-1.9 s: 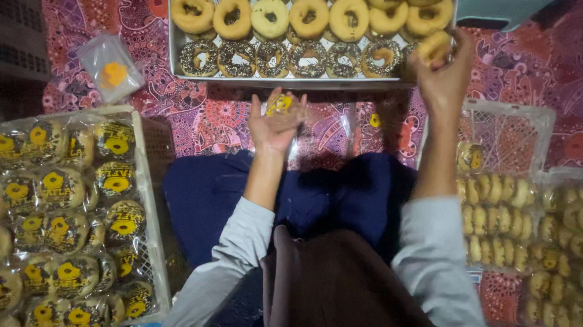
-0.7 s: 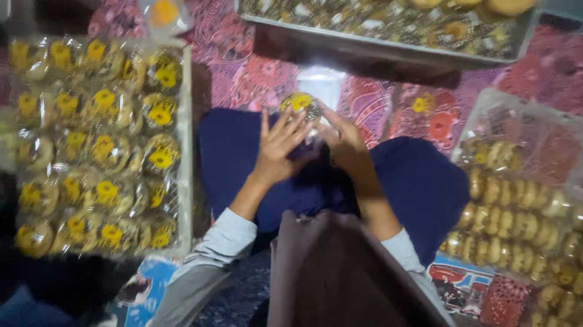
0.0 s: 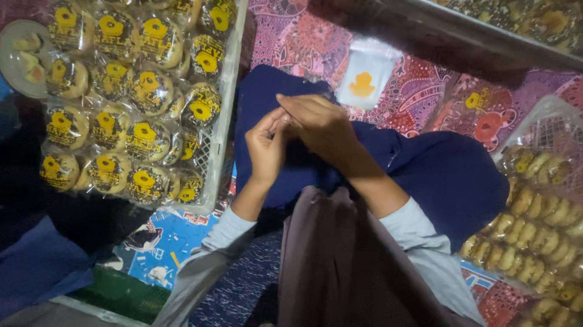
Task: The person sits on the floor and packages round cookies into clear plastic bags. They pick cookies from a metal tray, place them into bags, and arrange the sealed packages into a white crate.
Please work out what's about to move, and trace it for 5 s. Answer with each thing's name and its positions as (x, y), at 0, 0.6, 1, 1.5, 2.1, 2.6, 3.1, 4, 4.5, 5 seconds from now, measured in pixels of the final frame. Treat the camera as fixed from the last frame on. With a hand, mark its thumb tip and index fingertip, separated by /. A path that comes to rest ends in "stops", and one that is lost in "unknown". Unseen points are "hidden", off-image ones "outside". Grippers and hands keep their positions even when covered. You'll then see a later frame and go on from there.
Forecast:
ring cookie with chocolate sprinkles: (291, 139) (296, 131) (281, 90) (394, 98) hidden hidden (412, 109) stops
ring cookie with chocolate sprinkles: hidden hidden hidden hidden hidden hidden hidden hidden outside (311, 53)
clear plastic bag with yellow logo: (290, 123) (296, 127) (282, 90) (393, 98) hidden hidden (412, 109) stops
clear plastic bag with yellow logo: hidden hidden hidden hidden (441, 94) (427, 81) (395, 29) outside outside (313, 54)
left hand: (285, 117)/(288, 106) (265, 108)/(269, 96) (259, 111)/(261, 116) (380, 97)/(378, 79) (437, 92)/(442, 64) (399, 69)/(402, 65) (393, 98)/(395, 92) outside outside (334, 104)/(334, 92)
right hand: (289, 120)/(285, 99) (311, 123)/(300, 113) (311, 97)/(312, 99) (392, 97)/(402, 88) (449, 102)/(438, 101) (450, 88)/(451, 80) (384, 74)/(395, 52) outside (404, 10)/outside (330, 82)/(326, 50)

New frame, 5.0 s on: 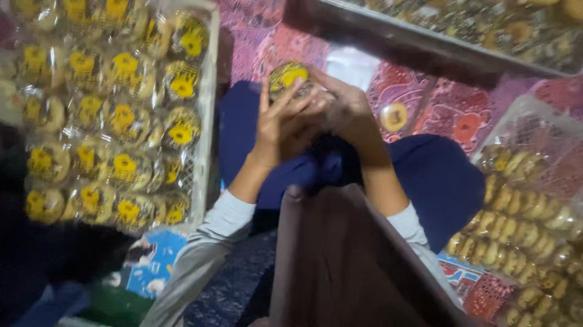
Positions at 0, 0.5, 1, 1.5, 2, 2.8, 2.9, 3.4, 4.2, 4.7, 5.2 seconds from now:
ring cookie with chocolate sprinkles: (290, 82) (264, 145) (264, 137) (284, 141) (309, 110) (405, 109) stops
ring cookie with chocolate sprinkles: hidden hidden hidden hidden hidden hidden hidden hidden (456, 12) (417, 59) (358, 99)
clear plastic bag with yellow logo: (291, 84) (264, 138) (263, 131) (285, 130) (311, 109) (405, 110) stops
clear plastic bag with yellow logo: hidden hidden hidden hidden hidden (370, 65) (368, 67) (368, 54) outside (413, 44) (359, 100)
left hand: (318, 125)/(317, 114) (258, 119)/(260, 112) (243, 116)/(247, 106) (269, 116)/(273, 116) (299, 118)/(297, 120) (371, 69)/(364, 41) (358, 58)/(359, 30) (356, 60)/(332, 24) outside (399, 33)/(434, 32) (366, 163)/(374, 139)
right hand: (313, 103)/(307, 71) (270, 132)/(269, 126) (298, 108)/(293, 102) (304, 112)/(293, 109) (332, 107)/(339, 97) (382, 63)/(385, 54) (381, 68)/(382, 58) (367, 72)/(381, 51) (452, 35)/outside (403, 85)/(437, 58) (367, 119)/(379, 84)

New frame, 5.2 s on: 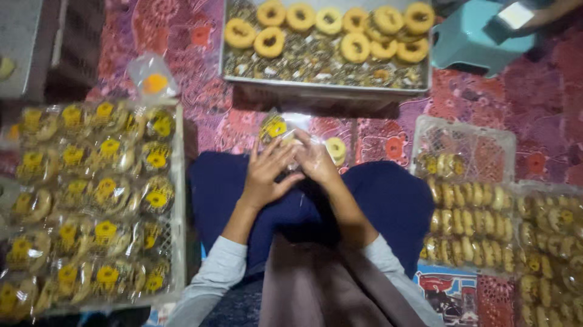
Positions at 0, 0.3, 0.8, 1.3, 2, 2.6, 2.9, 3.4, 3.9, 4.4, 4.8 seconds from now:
ring cookie with chocolate sprinkles: (276, 133) (240, 210) (234, 203) (239, 215) (278, 181) (346, 165) (338, 174) (364, 163) (504, 176) hidden hidden
clear plastic bag with yellow logo: (277, 133) (240, 202) (237, 198) (234, 208) (278, 181) (346, 165) (338, 174) (364, 163) (504, 176) hidden hidden
left hand: (298, 176)/(293, 153) (225, 184)/(234, 183) (219, 199)/(223, 194) (207, 203)/(218, 199) (265, 186)/(263, 185) (341, 168)/(345, 154) (338, 175)/(336, 164) (355, 164)/(354, 156) (344, 166)/(344, 150) (438, 171)/(443, 163) (429, 173)/(431, 165)
right hand: (290, 147)/(289, 123) (245, 190)/(247, 188) (244, 179)/(242, 160) (244, 202)/(238, 199) (287, 189)/(282, 178) (351, 151)/(355, 151) (339, 154)/(347, 148) (369, 161)/(370, 152) (470, 183)/(502, 177) (446, 180)/(486, 163) (455, 178)/(484, 157)

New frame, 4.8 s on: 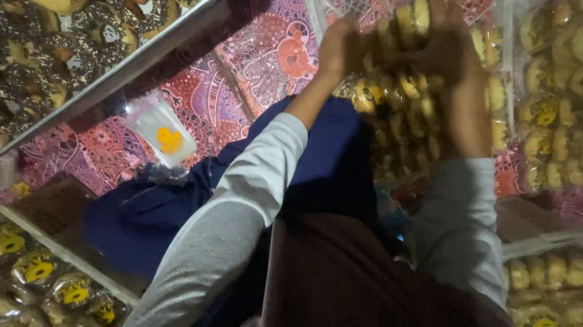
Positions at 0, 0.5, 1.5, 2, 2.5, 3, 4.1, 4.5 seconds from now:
ring cookie with chocolate sprinkles: hidden hidden (19, 61) (19, 61) (19, 61) (44, 92) (110, 210) (122, 230)
clear plastic bag with yellow logo: hidden hidden (172, 155) (141, 181) (84, 185) (64, 193) (87, 229) (99, 246)
left hand: (365, 44)/(364, 29) (307, 102)/(306, 81) (165, 155)/(146, 144) (124, 181)/(83, 171) (85, 194)/(81, 167) (43, 200)/(43, 190) (136, 245)/(107, 255) (113, 281)/(88, 267)
right hand: (391, 58)/outside (391, 60)/(428, 15) (182, 155)/(178, 147) (137, 182)/(117, 166) (100, 213)/(76, 202) (40, 109)/outside (130, 235)/(93, 223) (141, 251)/(105, 240)

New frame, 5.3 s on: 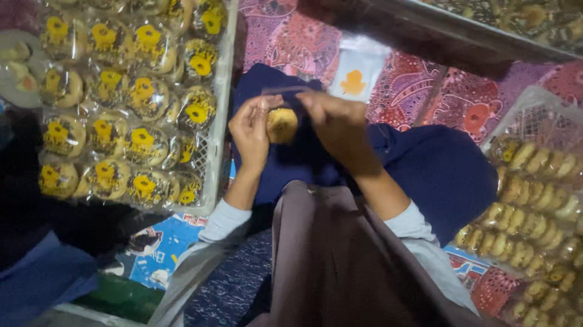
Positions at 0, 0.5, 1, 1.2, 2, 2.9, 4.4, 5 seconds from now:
ring cookie with chocolate sprinkles: (281, 125) (284, 118) (287, 116) (289, 115) (295, 121) (297, 105) (405, 84) (405, 84)
clear plastic bag with yellow logo: (282, 116) (280, 113) (278, 113) (296, 105) (291, 109) (298, 103) (405, 84) (405, 84)
clear plastic bag with yellow logo: hidden hidden hidden hidden hidden hidden (400, 73) (385, 50)
left hand: (267, 103)/(273, 99) (276, 110)/(277, 101) (275, 105)/(274, 96) (276, 107)/(280, 101) (275, 118)/(272, 107) (288, 123)/(286, 125) (399, 57)/(402, 49) (380, 38)/(383, 28)
right hand: (298, 105)/(298, 104) (292, 86)/(284, 65) (284, 106)/(277, 88) (324, 69)/(322, 48) (294, 125)/(295, 101) (318, 110)/(325, 101) (408, 71)/(404, 67) (378, 82)/(377, 61)

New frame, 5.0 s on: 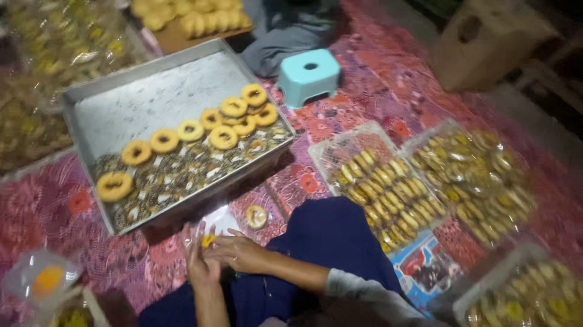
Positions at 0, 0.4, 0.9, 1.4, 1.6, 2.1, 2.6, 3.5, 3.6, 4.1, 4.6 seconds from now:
ring cookie with chocolate sprinkles: (256, 216) (256, 216) (256, 216) (256, 216) (256, 216) (256, 216) (256, 216) (256, 216) (256, 216) (266, 232) hidden
ring cookie with chocolate sprinkles: (115, 186) (115, 186) (114, 198) (172, 248) (174, 231) outside outside outside outside (264, 236) (247, 229)
clear plastic bag with yellow logo: (256, 216) (256, 216) (256, 216) (256, 216) (256, 216) (256, 216) (256, 216) (256, 216) (256, 216) (266, 232) hidden
clear plastic bag with yellow logo: (209, 242) (114, 308) (56, 297) (143, 248) (166, 231) outside outside outside outside (263, 236) (247, 229)
clear plastic bag with yellow logo: hidden hidden hidden hidden hidden hidden hidden hidden hidden (231, 251) (208, 255)
left hand: (202, 237)/(200, 230) (87, 318)/(96, 304) (28, 314)/(47, 287) (105, 272)/(119, 236) (168, 252)/(162, 234) outside outside outside outside (222, 256)/(211, 249) (196, 256)/(184, 248)
right hand: (221, 262)/(205, 256) (186, 261)/(177, 248) (86, 233)/(92, 195) (178, 257)/(170, 226) (184, 246)/(177, 214) outside outside (179, 325)/(190, 325) (195, 323)/(205, 324) (264, 223)/(265, 205) (212, 246)/(209, 237)

